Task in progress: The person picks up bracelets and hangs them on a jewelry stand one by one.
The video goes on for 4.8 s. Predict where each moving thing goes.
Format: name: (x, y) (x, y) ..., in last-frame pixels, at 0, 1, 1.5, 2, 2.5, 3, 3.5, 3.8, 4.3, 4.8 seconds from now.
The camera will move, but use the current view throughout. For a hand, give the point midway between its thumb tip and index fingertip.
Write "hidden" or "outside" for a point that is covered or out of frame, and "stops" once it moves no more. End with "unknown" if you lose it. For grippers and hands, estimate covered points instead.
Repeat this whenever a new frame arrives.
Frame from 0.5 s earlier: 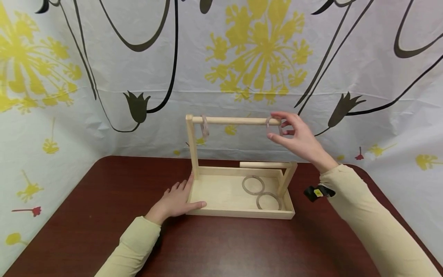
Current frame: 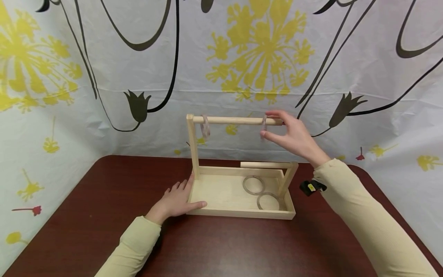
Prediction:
pink marbled bracelet: (264, 126) (245, 127) (230, 127) (223, 128) stops
right hand: (268, 123) (249, 124) (234, 124) (226, 122) (240, 134) (254, 158) (259, 174) (261, 181) (255, 192) (253, 192)

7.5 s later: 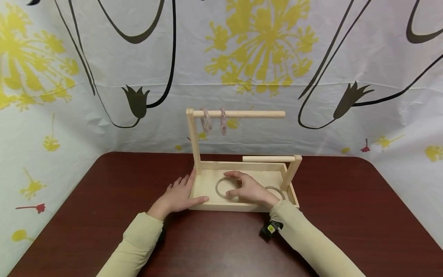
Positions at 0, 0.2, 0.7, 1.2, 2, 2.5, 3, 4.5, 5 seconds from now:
pale translucent bracelet: (227, 188) (227, 188) (224, 190) (220, 190) (224, 189) (226, 186) (235, 177) (292, 153) (295, 136)
right hand: (229, 185) (228, 187) (225, 189) (222, 187) (224, 188) (226, 186) (234, 177) (292, 151) (298, 133)

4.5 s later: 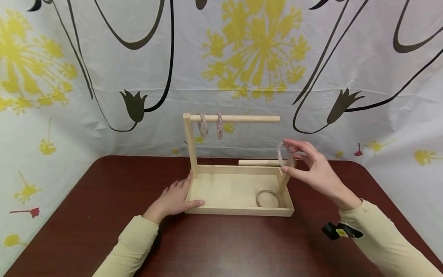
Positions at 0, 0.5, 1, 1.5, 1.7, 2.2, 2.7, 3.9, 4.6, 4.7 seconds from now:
pale translucent bracelet: (286, 156) (289, 140) (280, 126) (267, 125) (264, 124) (262, 125) (253, 125) (237, 125) stops
right hand: (286, 155) (292, 137) (282, 123) (271, 119) (268, 120) (265, 121) (257, 121) (239, 123) (249, 120) (252, 124)

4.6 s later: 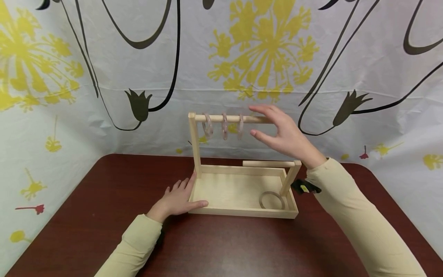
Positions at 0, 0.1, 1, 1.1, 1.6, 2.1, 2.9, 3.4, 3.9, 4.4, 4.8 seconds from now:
mauve translucent bracelet: (272, 201) (272, 201) (272, 201) (272, 201) (272, 201) (272, 201) (272, 200) (271, 200) (264, 199) (249, 198) (238, 196)
right hand: (254, 121) (258, 125) (272, 168) (271, 174) (267, 191) (266, 197) (265, 196) (267, 199) (262, 197) (250, 196) (241, 197)

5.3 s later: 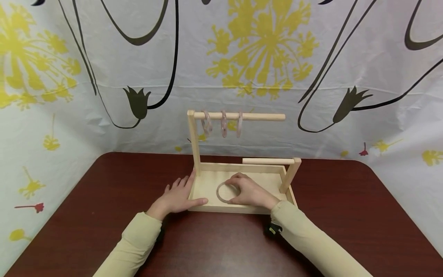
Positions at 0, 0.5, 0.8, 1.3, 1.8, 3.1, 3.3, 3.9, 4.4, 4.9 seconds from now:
mauve translucent bracelet: (228, 192) (219, 193) (217, 193) (217, 193) (218, 190) (227, 178) (235, 173) (261, 165) (282, 152) (292, 132)
right hand: (231, 194) (221, 193) (219, 194) (219, 194) (219, 189) (227, 178) (235, 174) (262, 166) (284, 153) (294, 131)

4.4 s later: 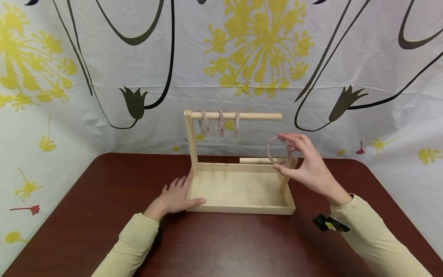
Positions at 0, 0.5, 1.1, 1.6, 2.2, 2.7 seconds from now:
mauve translucent bracelet: (279, 151) (289, 131) (277, 123) (267, 123) (260, 124) hidden
right hand: (281, 152) (291, 130) (277, 118) (270, 119) (265, 118) unknown

